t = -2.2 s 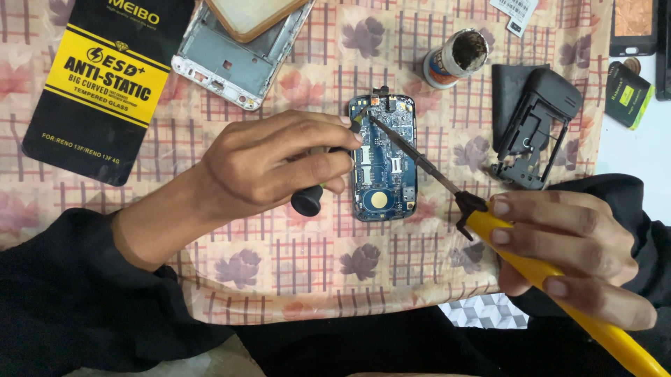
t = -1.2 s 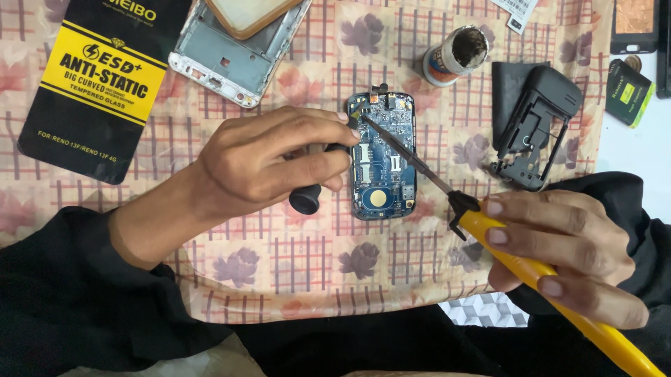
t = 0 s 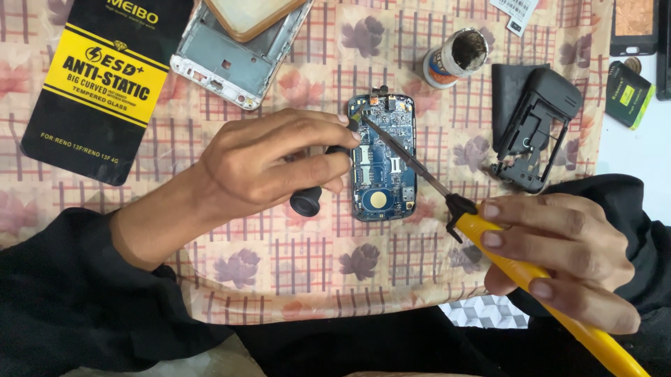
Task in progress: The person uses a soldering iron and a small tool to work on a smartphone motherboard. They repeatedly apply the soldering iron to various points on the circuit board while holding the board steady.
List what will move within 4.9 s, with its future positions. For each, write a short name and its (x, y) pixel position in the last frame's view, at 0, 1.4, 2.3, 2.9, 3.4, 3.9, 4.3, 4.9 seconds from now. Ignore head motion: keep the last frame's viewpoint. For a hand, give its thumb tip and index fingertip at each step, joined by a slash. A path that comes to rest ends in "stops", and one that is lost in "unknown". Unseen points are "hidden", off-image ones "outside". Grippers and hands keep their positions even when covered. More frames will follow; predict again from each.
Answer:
yellow soldering iron: (492, 240) (502, 231) (493, 230) (494, 233) (511, 265) (516, 278) (514, 273) (513, 272)
right hand: (475, 273)/(553, 273) (482, 259)/(558, 267) (469, 256)/(541, 261) (472, 261)/(542, 262) (503, 314)/(572, 300) (530, 327)/(590, 318) (519, 324)/(588, 314) (517, 329)/(581, 309)

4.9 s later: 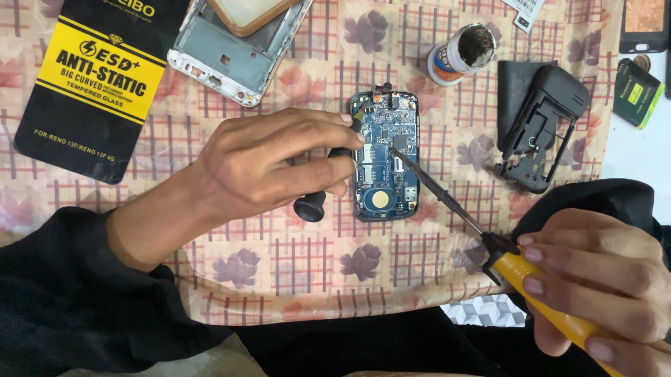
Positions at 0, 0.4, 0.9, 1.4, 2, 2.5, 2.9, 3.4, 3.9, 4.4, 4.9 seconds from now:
yellow soldering iron: (521, 278) (521, 275) (527, 280) (520, 275) (509, 285) (515, 284) (531, 285) (518, 284) (562, 267) (607, 151) (608, 64)
right hand: (524, 336)/(592, 317) (526, 333)/(595, 308) (542, 342)/(603, 327) (538, 336)/(605, 320) (521, 337)/(567, 334) (516, 335)/(577, 325) (538, 346)/(605, 345) (532, 356)/(596, 338) (550, 314)/(612, 298) (604, 203)/outside (637, 65)/outside

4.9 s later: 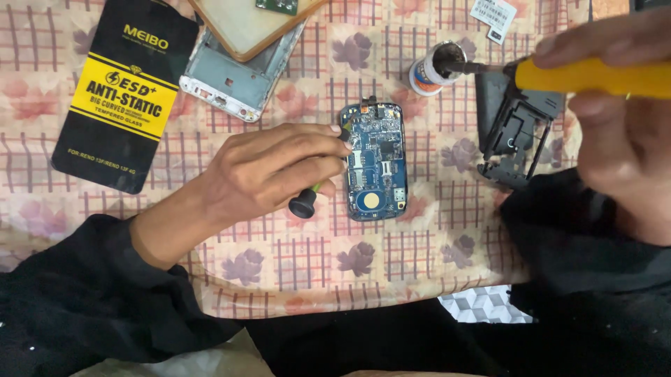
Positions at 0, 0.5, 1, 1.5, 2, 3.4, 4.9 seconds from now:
yellow soldering iron: (551, 76) (550, 92) (545, 94) (638, 112) (562, 186) (541, 179) (543, 200)
left hand: (339, 179)/(338, 165) (342, 178)/(335, 159) (333, 185)/(328, 166) (334, 183)/(329, 167) (338, 184)/(332, 165) (341, 185)/(336, 171) (344, 194)/(340, 175)
right hand: (575, 76)/(600, 40) (562, 100)/(596, 80) (563, 91)/(588, 81) (653, 144)/(647, 119) (639, 240)/(646, 191) (586, 215)/(606, 189) (616, 231)/(601, 208)

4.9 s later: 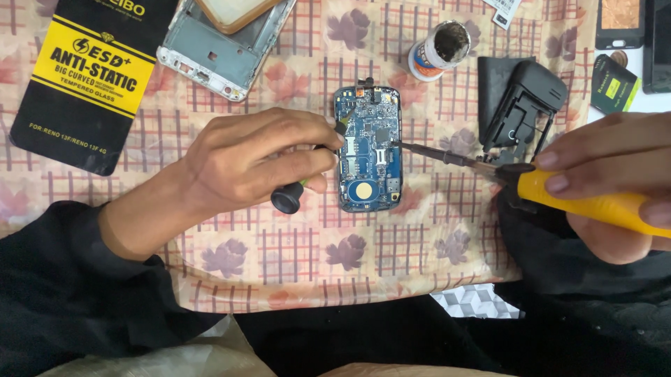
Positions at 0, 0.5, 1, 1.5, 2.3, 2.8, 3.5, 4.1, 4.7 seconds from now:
yellow soldering iron: (549, 191) (546, 194) (545, 196) (545, 197) (543, 202) (527, 210) (508, 208) (511, 210) (518, 206)
left hand: (334, 179)/(330, 159) (333, 180)/(329, 160) (336, 190)/(329, 167) (336, 187)/(329, 164) (336, 189)/(331, 169) (337, 183)/(332, 173) (336, 188)/(331, 170) stops
right hand: (629, 226)/(614, 200) (589, 255)/(632, 203) (597, 272)/(633, 215) (597, 264)/(624, 203) (618, 284)/(641, 223) (532, 253)/(625, 227) (515, 253)/(587, 228) (520, 257)/(591, 234) (517, 258)/(553, 217)

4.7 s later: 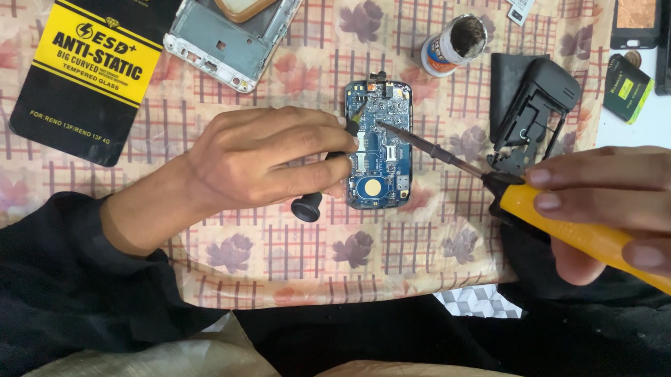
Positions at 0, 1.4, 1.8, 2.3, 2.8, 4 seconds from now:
yellow soldering iron: (530, 208) (527, 230) (530, 243) (530, 249) (527, 242) (529, 257)
left hand: (347, 189)/(344, 168) (348, 186)/(346, 169) (350, 186)/(346, 167) (348, 180)/(345, 167) (349, 179)/(346, 166) (350, 175)/(346, 166)
right hand: (525, 261)/(570, 220) (558, 297)/(630, 262) (567, 313)/(636, 265) (572, 319)/(634, 270) (570, 313)/(626, 265) (588, 338)/(568, 263)

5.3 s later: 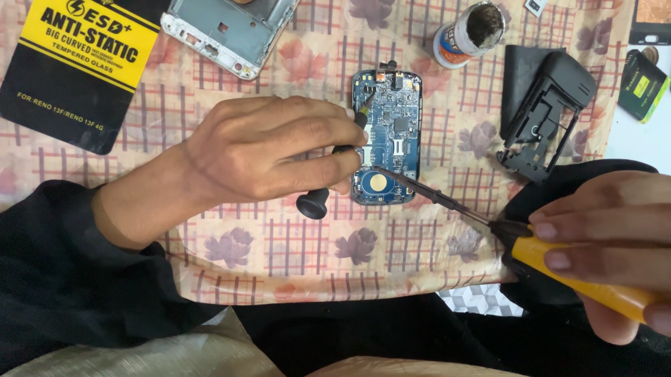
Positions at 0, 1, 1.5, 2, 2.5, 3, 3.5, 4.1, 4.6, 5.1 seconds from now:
yellow soldering iron: (541, 258) (543, 257) (542, 255) (584, 276) (547, 267) (544, 266) (539, 267) (536, 267) (538, 264) (539, 261)
left hand: (354, 164)/(357, 159) (351, 162)/(354, 163) (356, 174)/(353, 162) (353, 188)/(348, 161) (354, 177)/(352, 163) (353, 175)/(351, 162) (353, 175)/(351, 162) (354, 185)/(349, 160) (360, 172)/(355, 157) (357, 178)/(352, 161)
right hand: (599, 341)/(614, 279) (636, 360)/(644, 291) (643, 351)/(647, 285) (553, 279)/(593, 271) (637, 375)/(620, 297) (626, 376)/(644, 310) outside/(631, 316) outside/(614, 314) (643, 367)/(628, 288) (639, 365)/(632, 295)

